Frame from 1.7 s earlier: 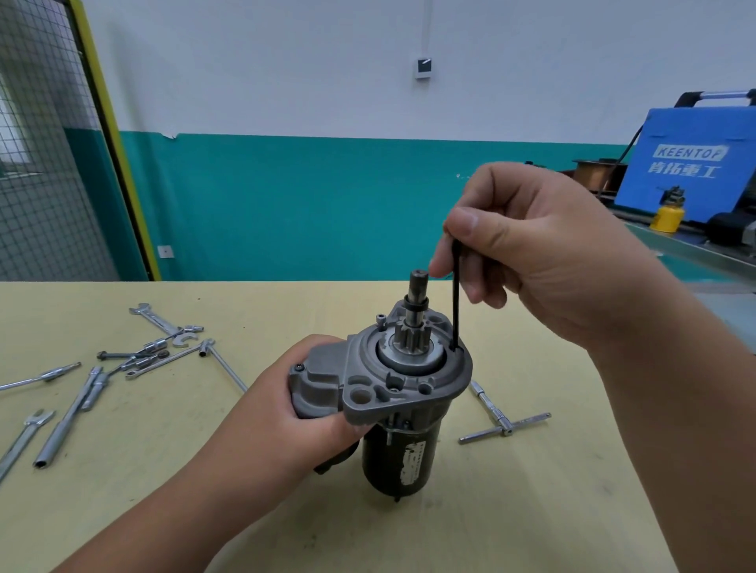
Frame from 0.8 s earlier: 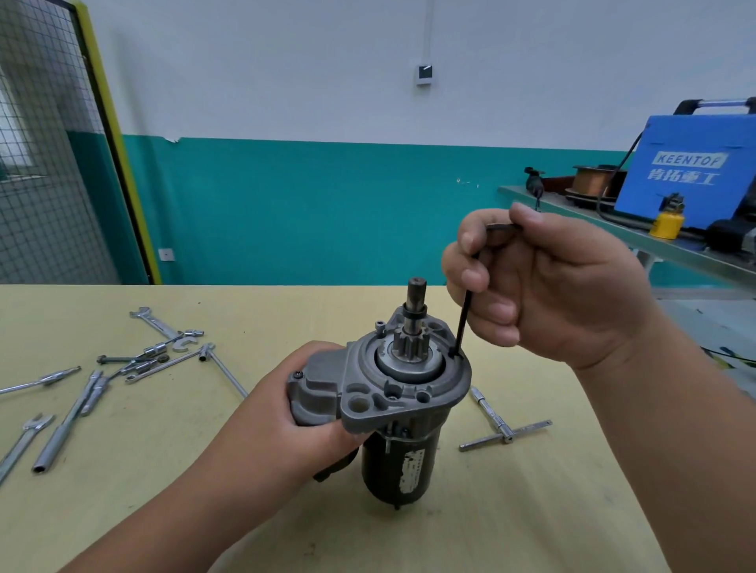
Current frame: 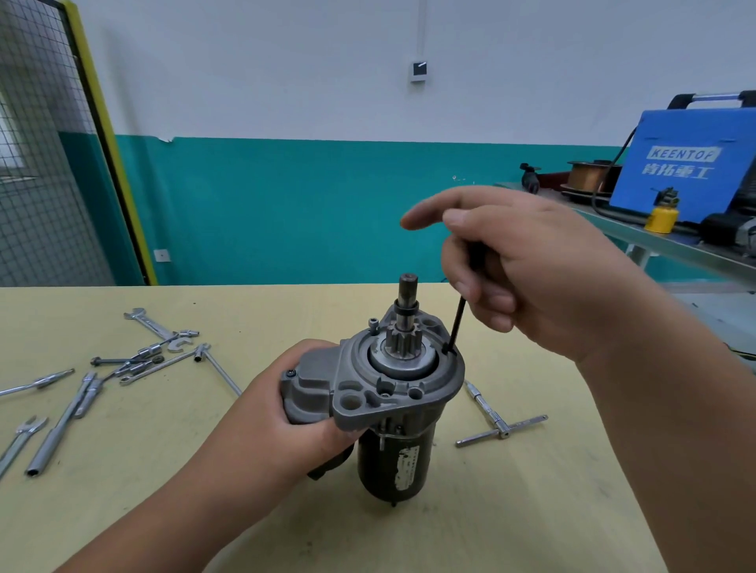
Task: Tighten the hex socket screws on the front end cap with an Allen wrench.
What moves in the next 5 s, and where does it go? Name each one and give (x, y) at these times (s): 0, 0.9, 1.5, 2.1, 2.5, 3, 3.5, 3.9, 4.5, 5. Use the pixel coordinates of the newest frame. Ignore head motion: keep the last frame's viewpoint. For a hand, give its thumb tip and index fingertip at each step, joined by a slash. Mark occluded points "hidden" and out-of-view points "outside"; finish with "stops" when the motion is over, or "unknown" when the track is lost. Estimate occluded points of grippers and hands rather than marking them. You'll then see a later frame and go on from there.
black L-shaped Allen wrench: (465, 287) (446, 281) (469, 286) (462, 281) (468, 280) (450, 281) (454, 286) (472, 286) (473, 284) (457, 282)
right hand: (452, 222)/(408, 226) (449, 226)/(420, 218) (464, 210)/(451, 237) (463, 212)/(415, 241) (470, 221)/(424, 225) (445, 221)/(471, 224) (491, 198)/(424, 233) (463, 195)/(430, 211) (468, 203)/(427, 236) (448, 223)/(464, 253)

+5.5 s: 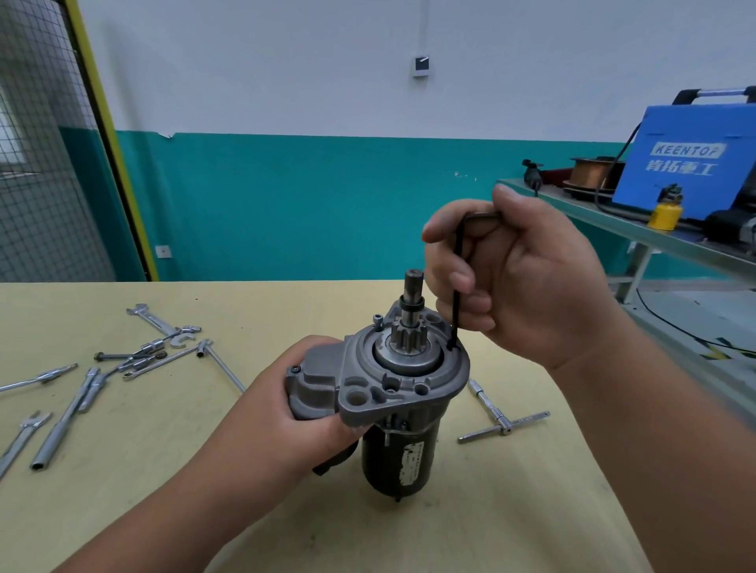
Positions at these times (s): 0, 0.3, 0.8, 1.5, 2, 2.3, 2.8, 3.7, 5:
right hand: (483, 196)/(427, 237) (462, 207)/(465, 248) (452, 215)/(398, 222) (461, 218)/(441, 232) (450, 220)/(457, 223) (476, 194)/(428, 238) (457, 195)/(438, 229) (464, 219)/(450, 233) (505, 214)/(450, 250)

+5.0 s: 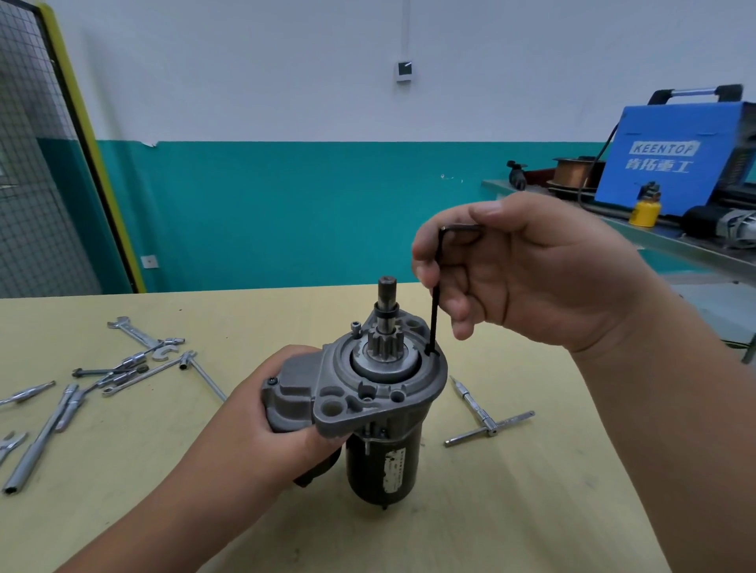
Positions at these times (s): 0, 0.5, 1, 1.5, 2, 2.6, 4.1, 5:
black L-shaped Allen wrench: (436, 289) (441, 291) (460, 291) (440, 288) (434, 287) (428, 285) (423, 286) (417, 293)
right hand: (474, 219)/(421, 256) (433, 214)/(434, 254) (453, 222)/(399, 203) (430, 232)/(395, 231) (414, 229)/(428, 236) (435, 237)/(392, 226) (406, 221)/(365, 230) (397, 229)/(423, 229)

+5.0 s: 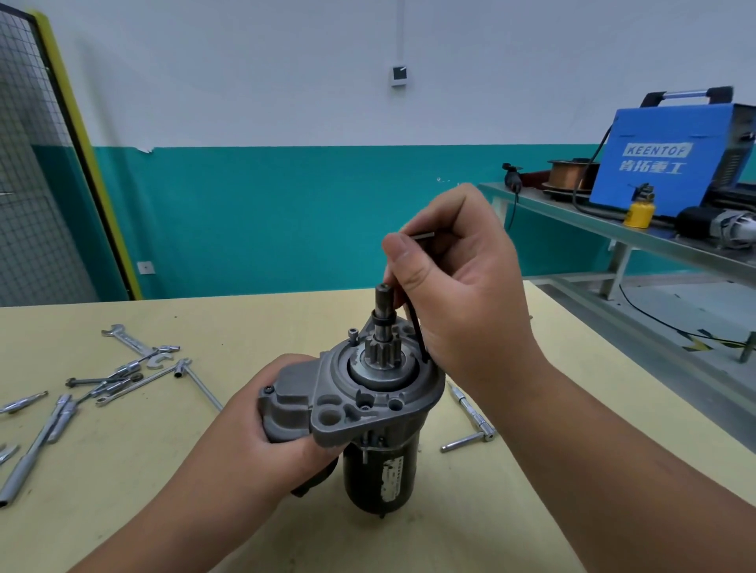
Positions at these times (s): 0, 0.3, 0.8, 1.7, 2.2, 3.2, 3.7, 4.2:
black L-shaped Allen wrench: (409, 300) (422, 294) (428, 295) (428, 298) (425, 297) (408, 296) (412, 296) (421, 239)
right hand: (388, 236)/(414, 237) (429, 219)/(395, 233) (451, 207)/(408, 252) (454, 220)/(411, 266) (446, 220)/(408, 262) (424, 205)/(364, 237) (422, 199)/(387, 243) (392, 239)/(380, 236)

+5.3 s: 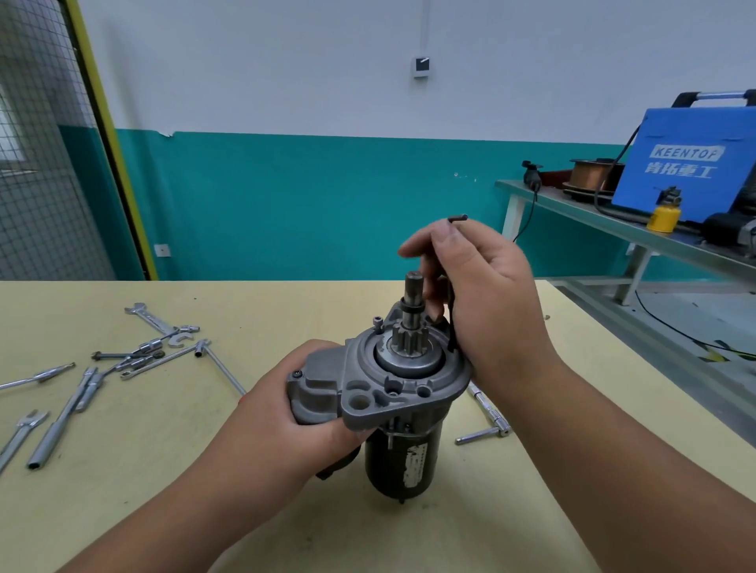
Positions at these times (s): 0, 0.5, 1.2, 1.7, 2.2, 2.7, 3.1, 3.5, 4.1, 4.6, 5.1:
black L-shaped Allen wrench: (450, 287) (434, 239) (413, 258) (402, 247) (402, 252) (402, 250) (403, 250) (402, 249) (395, 251) (394, 249) (405, 252)
left hand: (387, 414)/(368, 350) (407, 422)/(382, 356) (405, 432)/(384, 365) (395, 440)/(383, 347) (398, 442)/(384, 351) (399, 444)/(383, 343) (400, 453)/(374, 335) (400, 449)/(371, 333) (400, 449)/(363, 320) (395, 445)/(367, 327) (399, 445)/(372, 326)
right hand: (438, 226)/(404, 253) (457, 169)/(431, 226) (411, 207)/(399, 254) (386, 239)/(406, 267) (395, 238)/(402, 265) (388, 237)/(403, 269) (397, 239)/(393, 263) (402, 242)/(390, 263) (395, 241)/(384, 261) (380, 246)/(389, 273) (379, 246)/(397, 265)

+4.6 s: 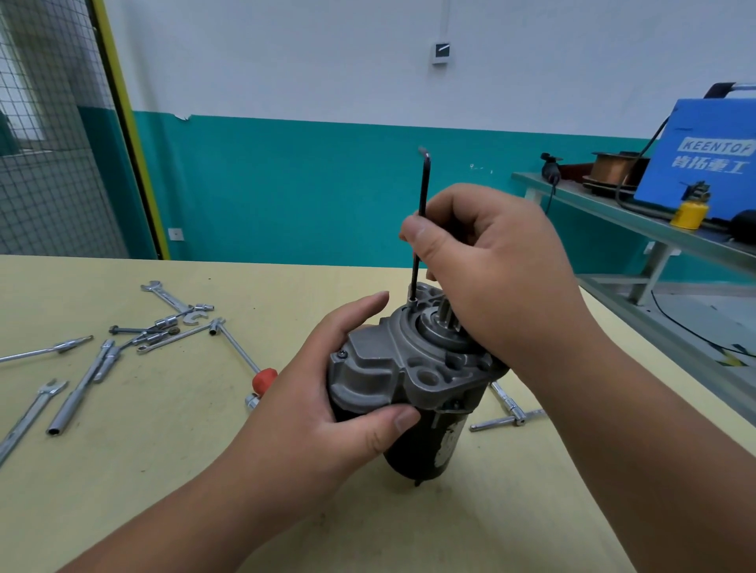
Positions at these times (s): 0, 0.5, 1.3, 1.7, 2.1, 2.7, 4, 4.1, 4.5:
right hand: (406, 221)/(415, 249) (405, 220)/(423, 241) (414, 215)/(412, 233) (422, 215)/(418, 240) (404, 219)/(426, 240) (415, 218)/(426, 234) (428, 204)/(412, 222) (418, 209)/(415, 219) (438, 207)/(418, 218)

